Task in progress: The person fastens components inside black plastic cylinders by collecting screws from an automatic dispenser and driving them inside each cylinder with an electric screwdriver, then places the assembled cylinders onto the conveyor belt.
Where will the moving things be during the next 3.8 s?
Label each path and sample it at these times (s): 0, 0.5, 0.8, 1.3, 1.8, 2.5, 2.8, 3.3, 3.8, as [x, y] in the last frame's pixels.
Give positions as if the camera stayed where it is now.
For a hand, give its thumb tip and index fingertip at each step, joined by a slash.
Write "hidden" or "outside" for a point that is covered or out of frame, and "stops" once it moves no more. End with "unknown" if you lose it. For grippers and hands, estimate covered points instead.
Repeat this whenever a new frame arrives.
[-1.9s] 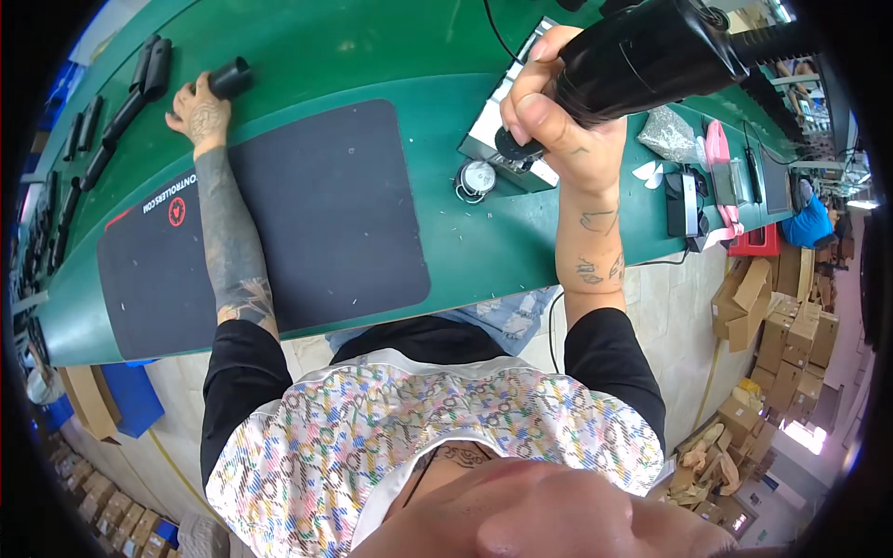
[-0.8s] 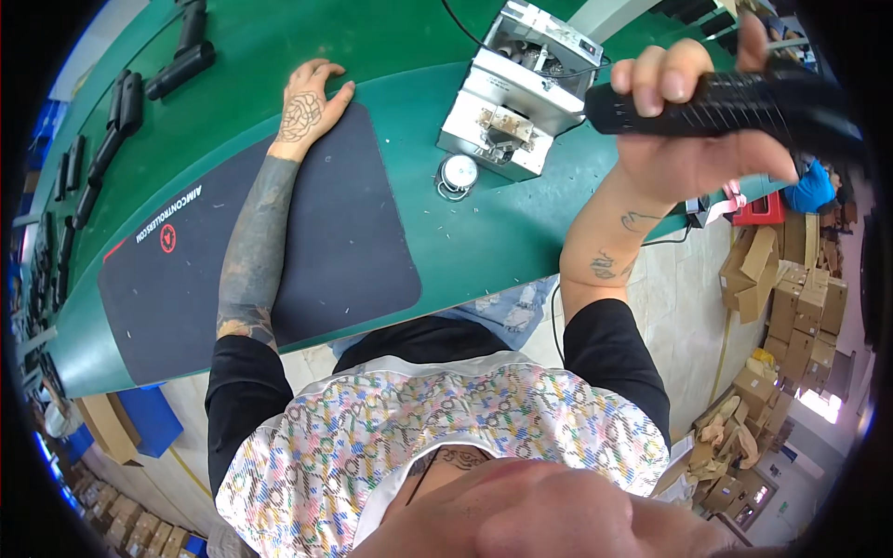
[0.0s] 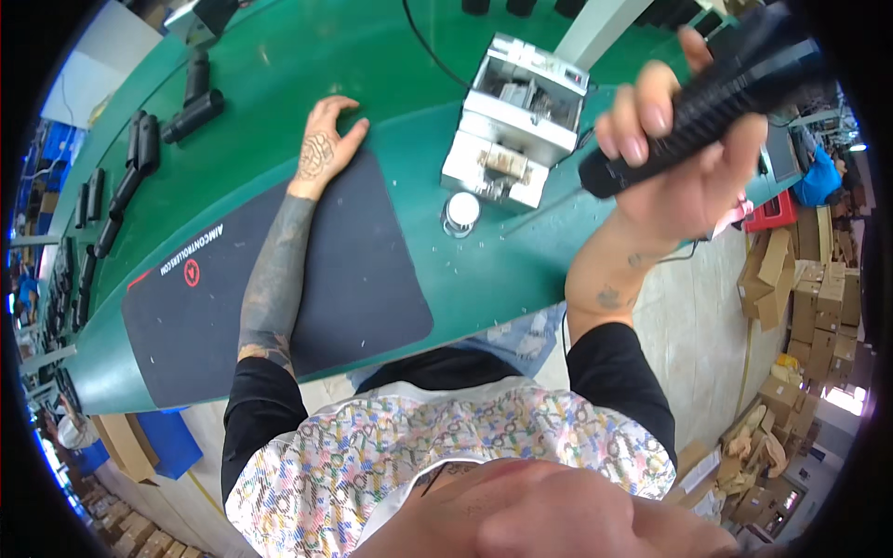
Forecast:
black electric screwdriver: [705, 100] [824, 162] [839, 192] [818, 284] [656, 270] [556, 210] [549, 198] [613, 118] [667, 221]
black plastic cylinder: hidden outside outside [435, 137] [431, 203] [425, 202] [425, 201] [409, 168] [414, 183]
left hand: [365, 124]/[357, 105] outside outside [466, 173]/[446, 135] [441, 219]/[438, 171] [427, 222]/[424, 172] [421, 219]/[419, 171] [414, 192]/[400, 148] [409, 204]/[407, 158]
right hand: [752, 143]/[689, 37] [844, 232]/[846, 146] [843, 228]/[844, 168] [832, 313]/[859, 231] [623, 297]/[727, 195] [431, 203]/[486, 129] [453, 198]/[502, 128] [531, 128]/[556, 50] [731, 261]/[721, 134]

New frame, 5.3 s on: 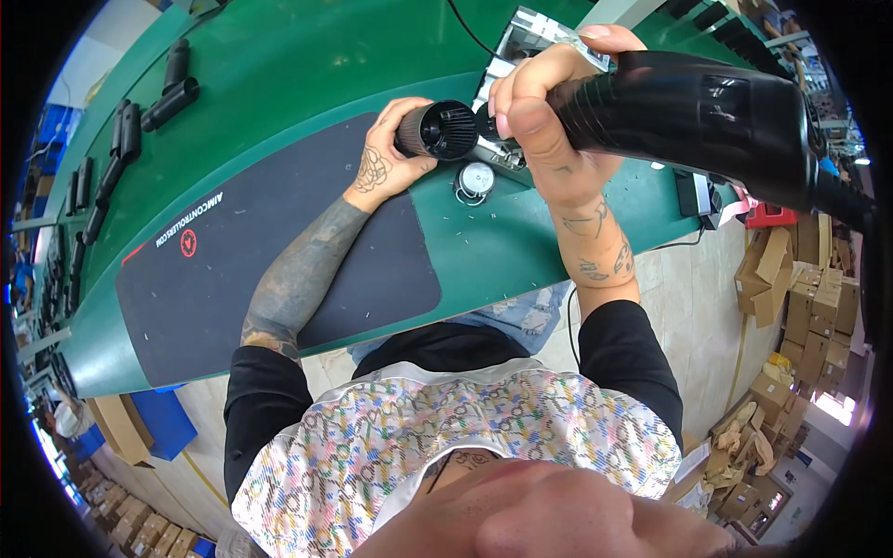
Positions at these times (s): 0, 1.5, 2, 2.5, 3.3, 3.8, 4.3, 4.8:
black electric screwdriver: [649, 114] [717, 147] [685, 132] [658, 148] [638, 171] [682, 85] [684, 88] [712, 230]
black plastic cylinder: [437, 131] [430, 133] [418, 136] [422, 135] [420, 133] [421, 123] [432, 131] [424, 141]
left hand: [428, 159]/[431, 106] [433, 151]/[417, 104] [425, 151]/[412, 109] [430, 149]/[419, 104] [423, 153]/[406, 107] [420, 150]/[406, 97] [423, 151]/[417, 102] [425, 149]/[407, 109]
right hand: [508, 111]/[591, 23] [670, 136]/[717, 41] [752, 154]/[705, 25] [569, 160]/[664, 50] [594, 185]/[668, 83] [692, 135]/[726, 51] [678, 136]/[674, 21] [775, 302]/[803, 163]

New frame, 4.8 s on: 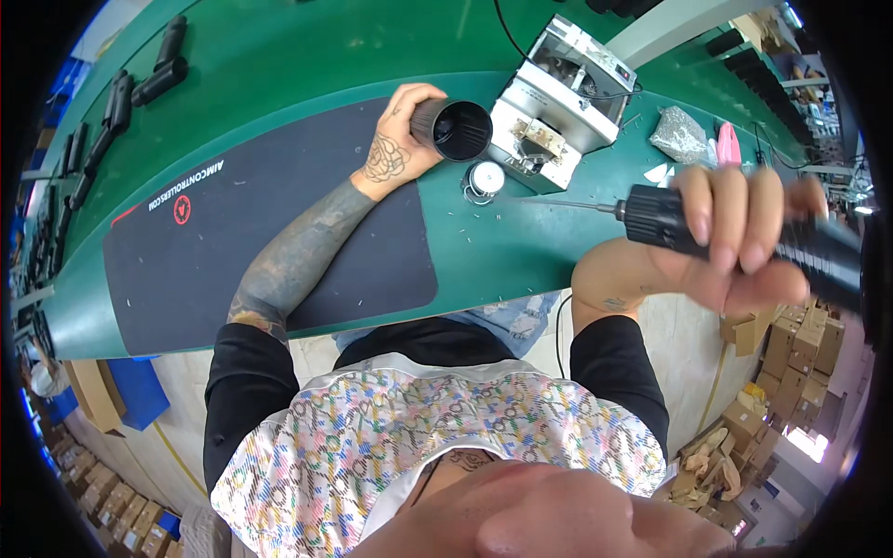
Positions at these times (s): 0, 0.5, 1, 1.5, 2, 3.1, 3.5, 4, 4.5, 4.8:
black electric screwdriver: [746, 244] [715, 161] [675, 144] [749, 261] [704, 292] [728, 257] [734, 248] [712, 151] [705, 115] [749, 182]
black plastic cylinder: [451, 128] [446, 133] [456, 130] [449, 94] [462, 77] [301, 17] stops
silver automatic screw dispenser: [561, 105] [561, 105] [561, 105] [561, 105] [561, 105] [561, 105] [492, 98] [545, 99] [560, 101] [560, 101]
left hand: [452, 137]/[442, 94] [464, 136]/[458, 93] [457, 138]/[447, 94] [439, 136]/[416, 89] [414, 133]/[385, 94] [455, 102]/[481, 16] [477, 102]/[518, 18] [503, 92]/[536, 17] [490, 90]/[487, 39] [472, 104]/[464, 80]
right hand: [791, 310]/[824, 199] [596, 138]/[683, 76] [517, 122]/[594, 59] [780, 265]/[820, 221] [751, 346]/[767, 313] [776, 316]/[785, 275] [781, 302]/[801, 252] [758, 180]/[763, 92] [688, 106]/[688, 38] [774, 192]/[748, 84]

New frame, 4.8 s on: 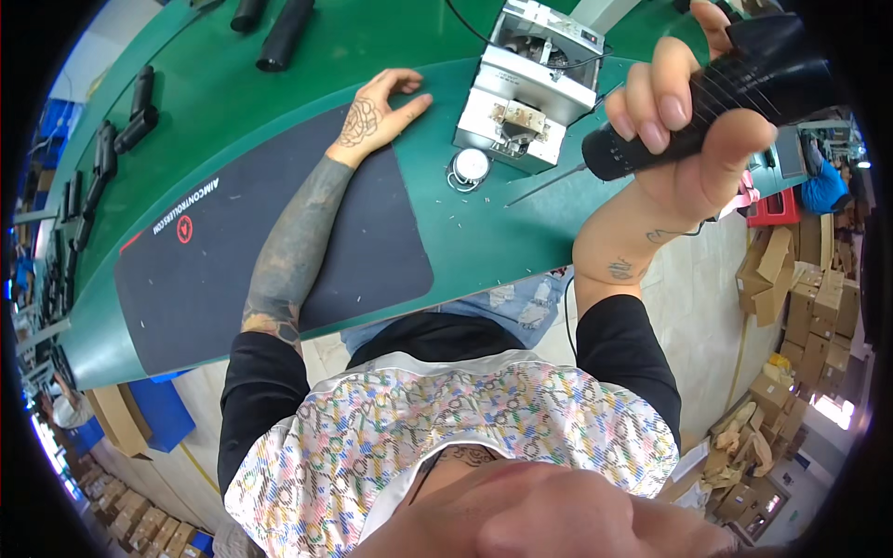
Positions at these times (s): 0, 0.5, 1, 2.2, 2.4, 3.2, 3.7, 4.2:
black electric screwdriver: [705, 109] [841, 142] hidden [711, 248] [708, 220] [726, 204] [726, 212] [689, 178]
black plastic cylinder: hidden outside outside [406, 164] [407, 156] [328, 148] [336, 151] [395, 151]
left hand: [430, 101]/[420, 79] [472, 5]/outside outside [413, 182]/[415, 129] [417, 178]/[419, 124] [413, 159]/[405, 145] [418, 163]/[411, 150] [436, 174]/[422, 117]

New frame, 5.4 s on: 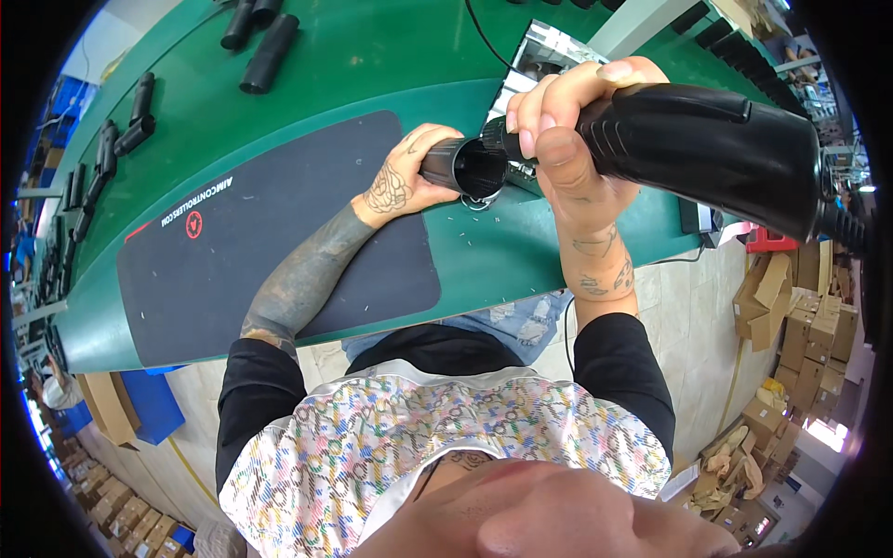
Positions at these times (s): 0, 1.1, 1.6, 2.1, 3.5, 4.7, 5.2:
black electric screwdriver: [663, 142] [711, 165] [682, 113] [653, 86] [652, 88] [700, 138] [631, 109]
black plastic cylinder: [463, 166] hidden hidden hidden [461, 147] [445, 146] [439, 148]
right hand: [583, 140]/[643, 48] [763, 191]/[761, 95] [698, 109]/[701, 23] [638, 50]/outside [541, 85]/[592, 23] [757, 166]/[712, 44] [585, 137]/[606, 17]

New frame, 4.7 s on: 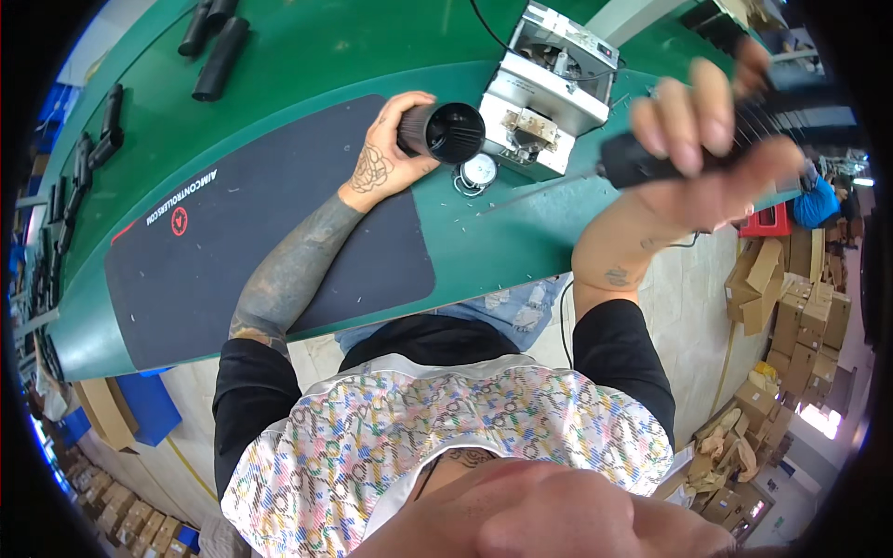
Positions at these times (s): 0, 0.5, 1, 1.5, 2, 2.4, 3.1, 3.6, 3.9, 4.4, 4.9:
black electric screwdriver: [726, 137] [664, 102] [659, 111] [656, 121] [754, 149] [767, 164] [743, 224] [671, 146] [676, 141] [634, 117] [771, 150]
black plastic cylinder: [441, 133] [436, 135] [436, 136] [444, 126] [460, 128] [419, 96] [417, 145] [435, 138] [438, 137] [433, 116] [270, 69]
left hand: [437, 152]/[430, 102] [443, 153]/[427, 100] [439, 154]/[423, 102] [439, 156]/[430, 101] [432, 146]/[431, 90] [434, 135]/[412, 84] [422, 151]/[413, 104] [442, 151]/[428, 100] [442, 151]/[430, 101] [432, 149]/[417, 94] [257, 93]/[257, 54]
right hand: [781, 170]/[742, 41] [618, 130]/[634, 1] [564, 142]/[603, 3] [549, 143]/[596, 11] [802, 227]/[814, 117] [815, 227]/[826, 128] [805, 314]/[835, 182] [592, 182]/[614, 2] [605, 177]/[621, 19] [485, 157]/[551, 11] [789, 193]/[806, 102]

